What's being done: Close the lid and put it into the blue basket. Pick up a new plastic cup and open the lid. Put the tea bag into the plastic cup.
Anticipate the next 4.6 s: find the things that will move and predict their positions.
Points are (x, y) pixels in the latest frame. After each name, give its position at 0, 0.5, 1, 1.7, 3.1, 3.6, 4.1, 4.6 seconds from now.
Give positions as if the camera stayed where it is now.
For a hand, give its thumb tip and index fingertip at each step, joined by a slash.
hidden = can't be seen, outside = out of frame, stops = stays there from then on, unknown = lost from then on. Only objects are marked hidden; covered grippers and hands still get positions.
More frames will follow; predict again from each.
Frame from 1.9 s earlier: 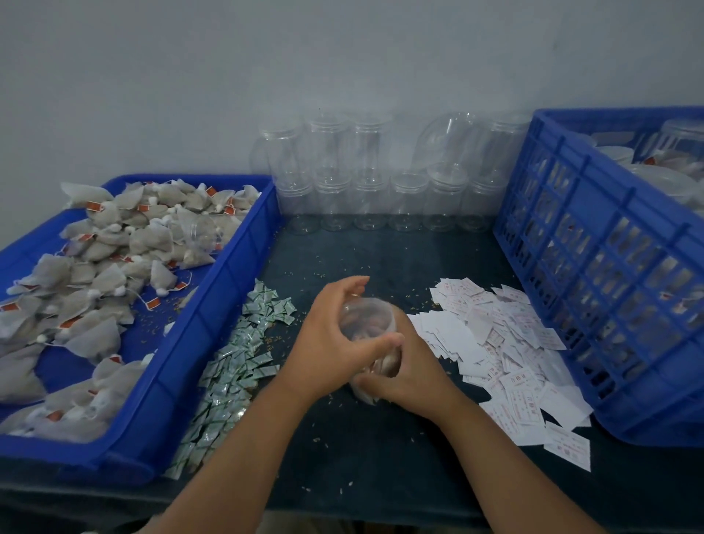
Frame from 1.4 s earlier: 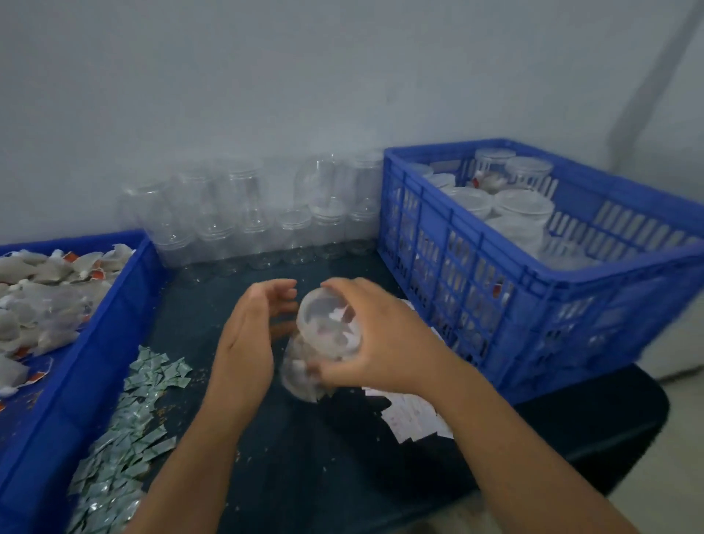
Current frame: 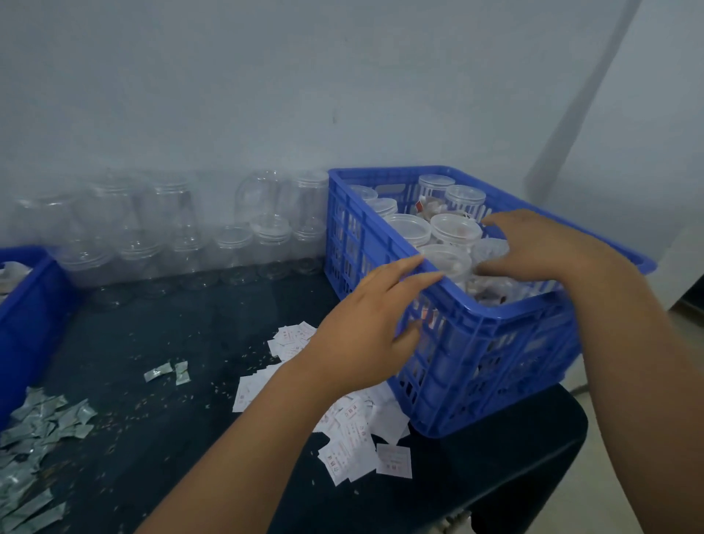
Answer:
clear plastic jar: (267, 199) (267, 199) (267, 199) (208, 328) (216, 418) (213, 398) (204, 405) (195, 409)
round clear plastic lid: (269, 225) (269, 225) (269, 225) (185, 361) (171, 417) (156, 438) (149, 463) (149, 463)
left hand: (417, 317)/(438, 270) (220, 386)/(223, 393) (221, 386)/(212, 402) (178, 375)/(139, 341) (204, 448)/(157, 372) (139, 405)/(135, 448) outside outside
right hand: (467, 269)/(478, 216) (217, 331)/(224, 306) (244, 200)/(269, 172) (211, 304)/(225, 289) (184, 455)/(213, 383) (167, 460)/(217, 368) (157, 487)/(199, 384) (150, 491)/(188, 393)

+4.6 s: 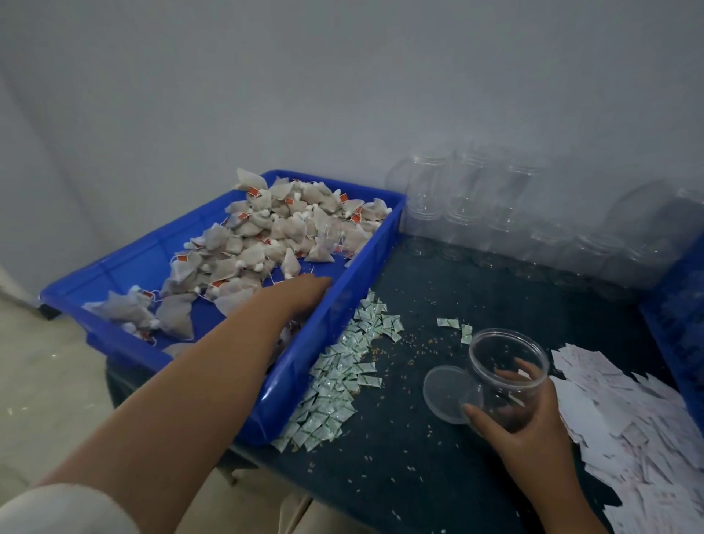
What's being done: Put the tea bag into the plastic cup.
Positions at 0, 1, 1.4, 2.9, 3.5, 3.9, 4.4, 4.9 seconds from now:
bunch of white tea bags with orange tags: (295, 313) (423, 245) (508, 328) (488, 392) (488, 394) (499, 400) (493, 404) (491, 402)
white tea bag with orange tag: hidden hidden hidden (258, 348) (381, 258) (496, 344) (493, 380) (492, 377)
left hand: (319, 303)/(329, 291) (440, 227)/(412, 238) (542, 333)/(506, 325) (274, 323)/(271, 330) (374, 255)/(372, 261) (523, 336)/(505, 332) (437, 292)/(444, 299) (277, 339)/(272, 335)

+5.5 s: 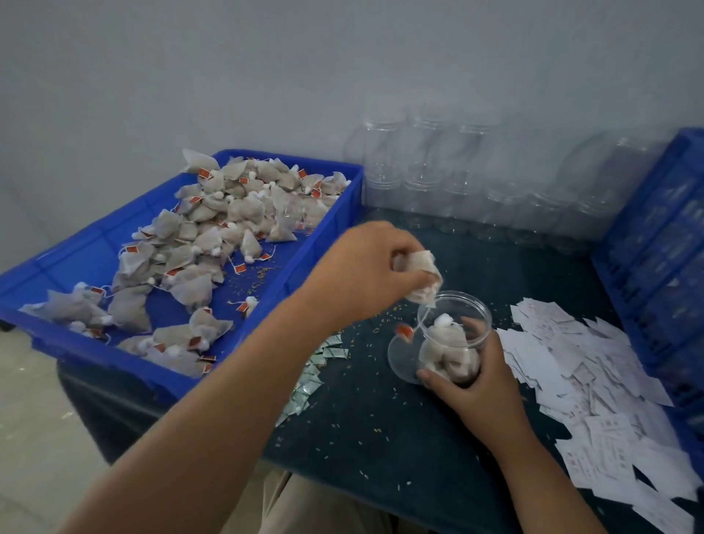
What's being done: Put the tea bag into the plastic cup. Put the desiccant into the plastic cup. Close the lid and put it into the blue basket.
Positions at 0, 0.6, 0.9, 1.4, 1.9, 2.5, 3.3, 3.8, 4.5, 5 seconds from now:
clear plastic jar: (452, 339) (453, 339) (450, 339) (485, 327) (590, 321) (556, 317) (478, 329) (489, 325) (465, 336) (472, 346)
round clear plastic lid: (412, 357) (412, 357) (412, 357) (412, 357) (412, 357) (412, 357) (412, 357) (419, 349) (451, 280) (475, 320)
white tea bag with orange tag: (421, 275) (459, 326) (457, 326) (493, 317) (600, 316) (568, 310) (490, 319) (501, 315) (472, 329) hidden
small green desiccant packet: hidden (341, 351) (356, 320) hidden hidden hidden hidden hidden hidden hidden
white paper label with red print: hidden hidden hidden hidden (498, 343) (458, 327) (473, 302) (484, 303) (464, 321) hidden
left hand: (435, 280)/(423, 267) (334, 349)/(329, 345) (358, 319)/(350, 322) (445, 271)/(441, 280) (500, 354)/(480, 345) (459, 338)/(429, 337) (463, 311)/(491, 256) (427, 358)/(408, 323) (466, 284)/(483, 251) (513, 348)/(509, 292)
right hand: (419, 379)/(451, 324) (419, 377)/(454, 321) (419, 377)/(453, 321) (444, 358)/(495, 309) (533, 324)/(613, 318) (504, 326)/(574, 310) (446, 350)/(489, 311) (452, 350)/(503, 307) (435, 368)/(473, 310) (433, 367)/(466, 319)

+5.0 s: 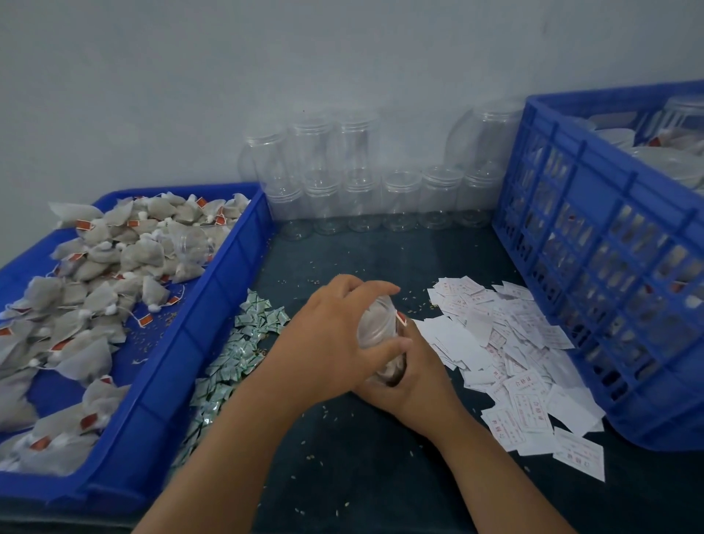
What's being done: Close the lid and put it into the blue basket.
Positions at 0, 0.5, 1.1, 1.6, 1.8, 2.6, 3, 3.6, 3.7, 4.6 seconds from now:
clear plastic jar: (382, 345) (378, 342) (382, 346) (384, 357) (378, 367) (373, 372) (367, 353) (378, 345) (376, 347) (502, 318)
round clear plastic lid: (372, 320) (362, 304) (373, 321) (379, 337) (373, 337) (364, 334) (354, 322) (369, 312) (365, 314) (538, 274)
left hand: (407, 341)/(397, 285) (377, 295)/(378, 280) (422, 345)/(398, 297) (433, 356)/(407, 344) (411, 332)/(419, 320) (411, 359)/(389, 282) (388, 323)/(361, 273) (406, 327)/(368, 276) (395, 329)/(368, 283) (433, 226)/(468, 229)
right hand: (347, 378)/(373, 319) (347, 376)/(375, 318) (351, 372)/(373, 322) (350, 385)/(363, 323) (348, 396)/(363, 344) (347, 402)/(352, 347) (339, 383)/(357, 325) (350, 382)/(369, 330) (354, 386)/(368, 329) (486, 346)/(511, 216)

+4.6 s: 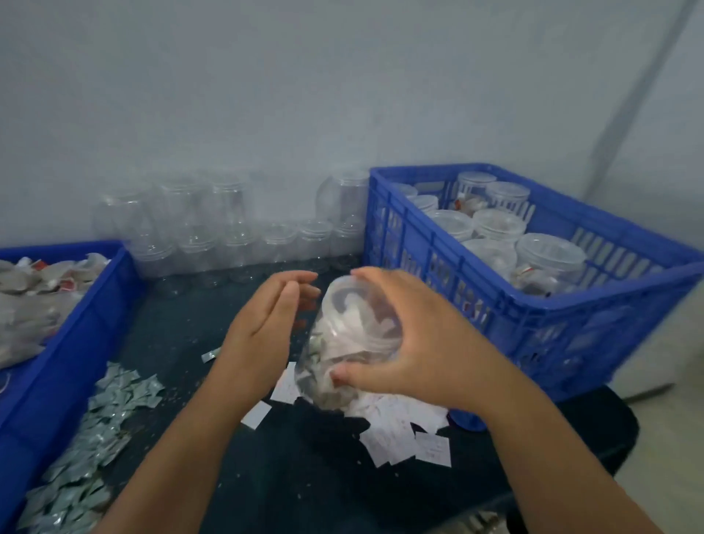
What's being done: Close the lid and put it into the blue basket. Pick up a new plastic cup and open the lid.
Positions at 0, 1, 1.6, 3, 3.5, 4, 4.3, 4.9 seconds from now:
clear plastic jar: (344, 350) (468, 208) hidden hidden hidden hidden hidden hidden
round clear plastic lid: (361, 314) (470, 198) hidden hidden hidden hidden hidden hidden
clear plastic jar: (282, 249) (282, 249) (282, 249) (240, 312) (267, 387) (269, 397) (249, 410) (256, 391)
round clear plastic lid: (279, 232) (279, 232) (279, 232) (240, 281) (252, 372) (244, 373) (214, 404) (212, 430)
left hand: (292, 281)/(321, 280) (446, 277)/(481, 255) (433, 307)/(437, 276) (197, 353)/(203, 367) (279, 385)/(265, 334) (268, 350)/(233, 355) (244, 354)/(210, 394) (212, 414)/(202, 395)
right hand: (333, 376)/(345, 271) (442, 206)/(472, 190) (321, 217)/(326, 202) (225, 307)/(242, 255) (224, 418)/(248, 352) (233, 411)/(265, 364) (226, 420)/(255, 367) (230, 431)/(267, 356)

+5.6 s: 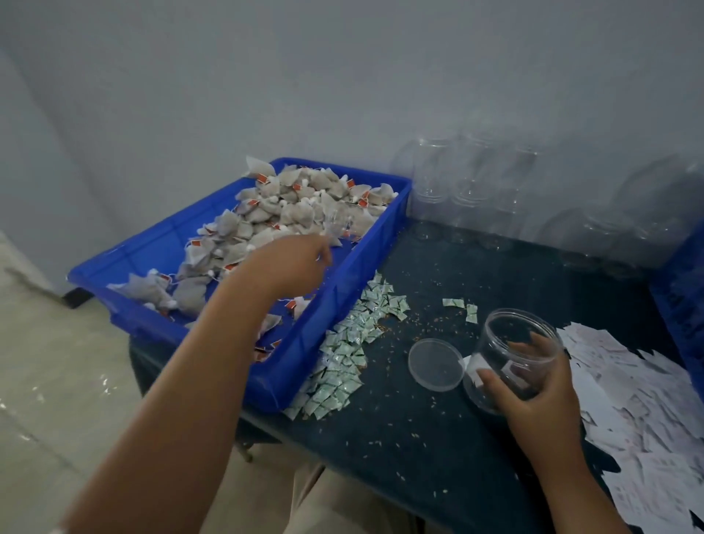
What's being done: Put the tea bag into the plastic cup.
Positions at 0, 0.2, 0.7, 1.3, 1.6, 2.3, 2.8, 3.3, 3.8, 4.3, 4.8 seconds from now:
clear plastic jar: (510, 360) (506, 362) (506, 361) (495, 368) (500, 366) (496, 363) stops
white tea bag with orange tag: hidden (257, 332) (268, 276) (499, 344) (496, 373) (488, 373) (491, 373) (492, 375) (492, 377) stops
bunch of white tea bags with orange tags: hidden hidden hidden hidden hidden (268, 332) (283, 301) (284, 303) (345, 249) (492, 280) (495, 320)
left hand: (321, 264)/(326, 263) (276, 345)/(254, 318) (278, 280)/(276, 286) (515, 299)/(506, 305) (411, 264)/(411, 274) (278, 337)/(273, 323) (297, 290)/(275, 295) (313, 288)/(300, 296) (355, 221)/(346, 237) (504, 247)/(500, 253) (506, 304)/(507, 301)
right hand: (480, 379)/(528, 333) (475, 380)/(522, 335) (476, 379)/(519, 335) (460, 389)/(497, 336) (462, 387)/(506, 336) (465, 387)/(500, 335) (467, 385)/(504, 334) (466, 385)/(503, 334) (466, 388)/(502, 339) (461, 391)/(500, 335) (459, 386)/(493, 338)

